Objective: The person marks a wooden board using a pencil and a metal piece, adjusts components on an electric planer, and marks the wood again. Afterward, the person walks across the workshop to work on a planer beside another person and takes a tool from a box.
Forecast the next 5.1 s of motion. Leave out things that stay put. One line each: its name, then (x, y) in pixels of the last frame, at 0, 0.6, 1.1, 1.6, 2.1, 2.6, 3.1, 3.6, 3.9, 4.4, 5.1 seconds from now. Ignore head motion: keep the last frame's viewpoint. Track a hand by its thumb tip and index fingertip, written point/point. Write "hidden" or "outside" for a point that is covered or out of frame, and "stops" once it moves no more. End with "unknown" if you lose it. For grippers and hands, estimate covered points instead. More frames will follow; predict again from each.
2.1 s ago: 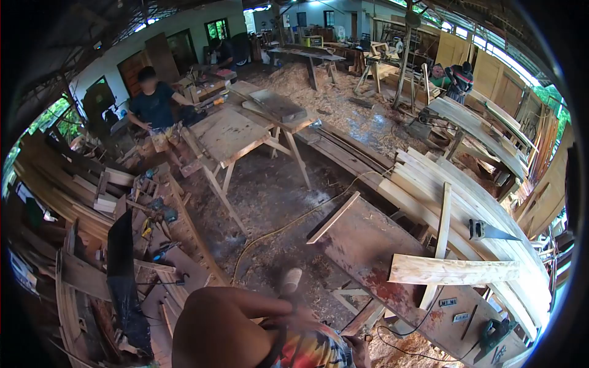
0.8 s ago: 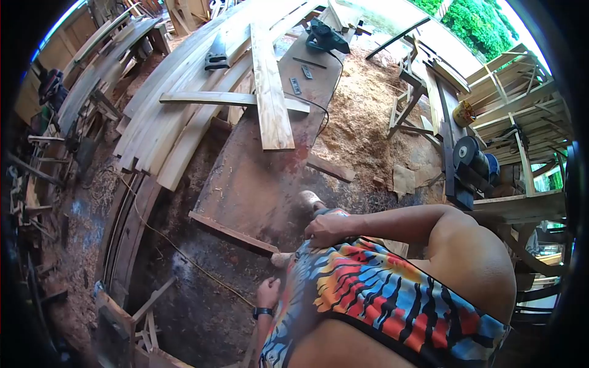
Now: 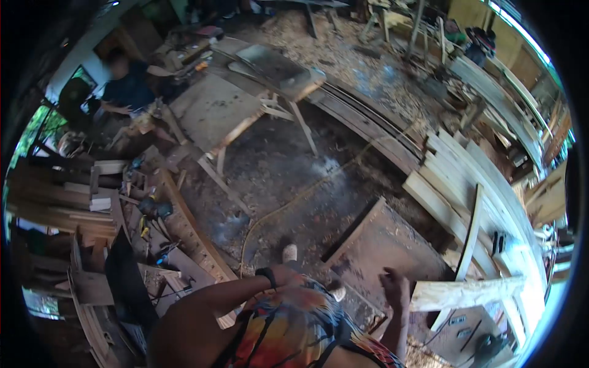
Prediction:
left hand: (295, 280)/(297, 278) (261, 240)/(257, 238) (272, 223)/(269, 224) (297, 167)/(289, 170) (327, 142)/(326, 145) (348, 100)/(349, 99) (341, 75)/(338, 78) (346, 71)/(344, 73) (358, 77)/(357, 79) (378, 43)/(376, 45) (352, 30)/(350, 32)
right hand: (381, 276)/(387, 268) (328, 223)/(336, 220) (320, 179)/(328, 173) (344, 140)/(348, 136) (391, 108)/(395, 106) (382, 75)/(382, 72) (387, 63)/(390, 65) (386, 59)/(388, 61) (390, 62)/(390, 64) (402, 41)/(402, 40) (369, 24)/(368, 26)

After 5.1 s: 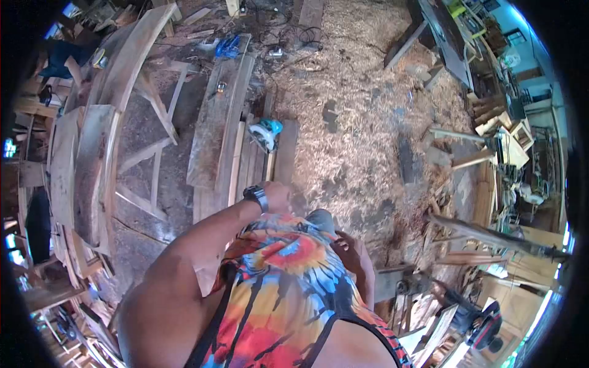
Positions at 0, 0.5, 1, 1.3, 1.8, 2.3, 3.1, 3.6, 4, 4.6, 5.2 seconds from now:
left hand: (289, 204)/(284, 200) (346, 123)/(338, 125) (350, 85)/(345, 87) (327, 26)/(322, 29) (298, 2)/(293, 9) outside outside outside outside outside outside
right hand: (334, 245)/(338, 233) (396, 142)/(393, 135) (387, 74)/(385, 69) (384, 87)/(384, 92) (352, 34)/(352, 35) outside outside outside outside outside outside

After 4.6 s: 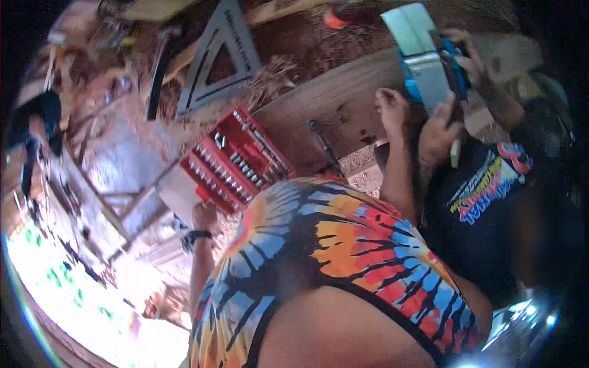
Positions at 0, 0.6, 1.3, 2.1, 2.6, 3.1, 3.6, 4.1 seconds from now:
worn open cardboard box: (147, 7) (147, 7) (147, 7) (147, 7) (147, 7) (147, 7) (147, 7) outside
left hand: (213, 201)/(211, 205) (214, 200)/(210, 208) (212, 204)/(214, 207) (212, 204)/(216, 205) (210, 205)/(210, 205) (213, 204)/(209, 205) (131, 87)/(123, 89) (143, 26)/(131, 23)
right hand: (377, 92)/(378, 91) (380, 87)/(386, 90) (378, 84)/(386, 86) (375, 92)/(383, 90) (375, 93)/(381, 91) (291, 10)/(297, 6) (186, 2)/outside (219, 30)/outside

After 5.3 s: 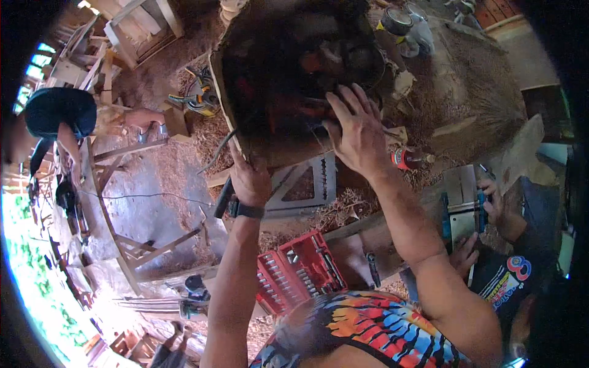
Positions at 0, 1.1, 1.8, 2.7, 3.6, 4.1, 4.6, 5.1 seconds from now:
worn open cardboard box: (296, 78) (306, 82) (315, 83) (303, 90) (306, 81) (306, 79) (307, 77) (295, 59)
red and black corded power tool: (302, 108) (302, 108) (302, 108) (302, 108) (282, 70) (290, 45) (295, 29) (323, 16)
left hand: (258, 153)/(228, 134) (270, 163)/(237, 143) (267, 165)/(234, 146) (262, 154)/(232, 136) (257, 149)/(225, 125) unknown
right hand: (331, 120)/(333, 93) (343, 146)/(345, 124) (358, 167)/(362, 155) outside (316, 72)/(285, 50) unknown

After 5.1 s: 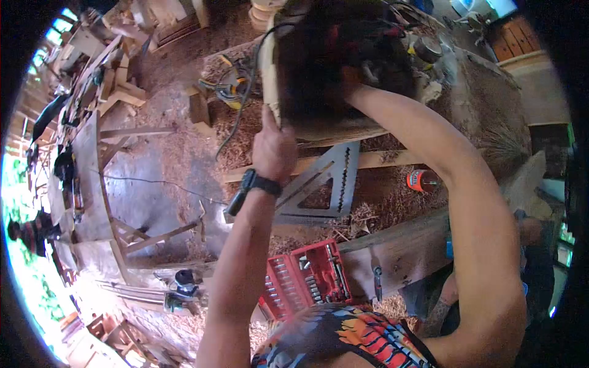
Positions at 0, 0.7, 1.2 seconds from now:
orange and black hand tool: (348, 74) (371, 83) (399, 96)
left hand: (288, 127)/(262, 106) (279, 210)/(267, 185) (205, 301)/(206, 289)
right hand: (331, 91)/(331, 91) (356, 95)/(355, 94) (434, 57)/(421, 48)

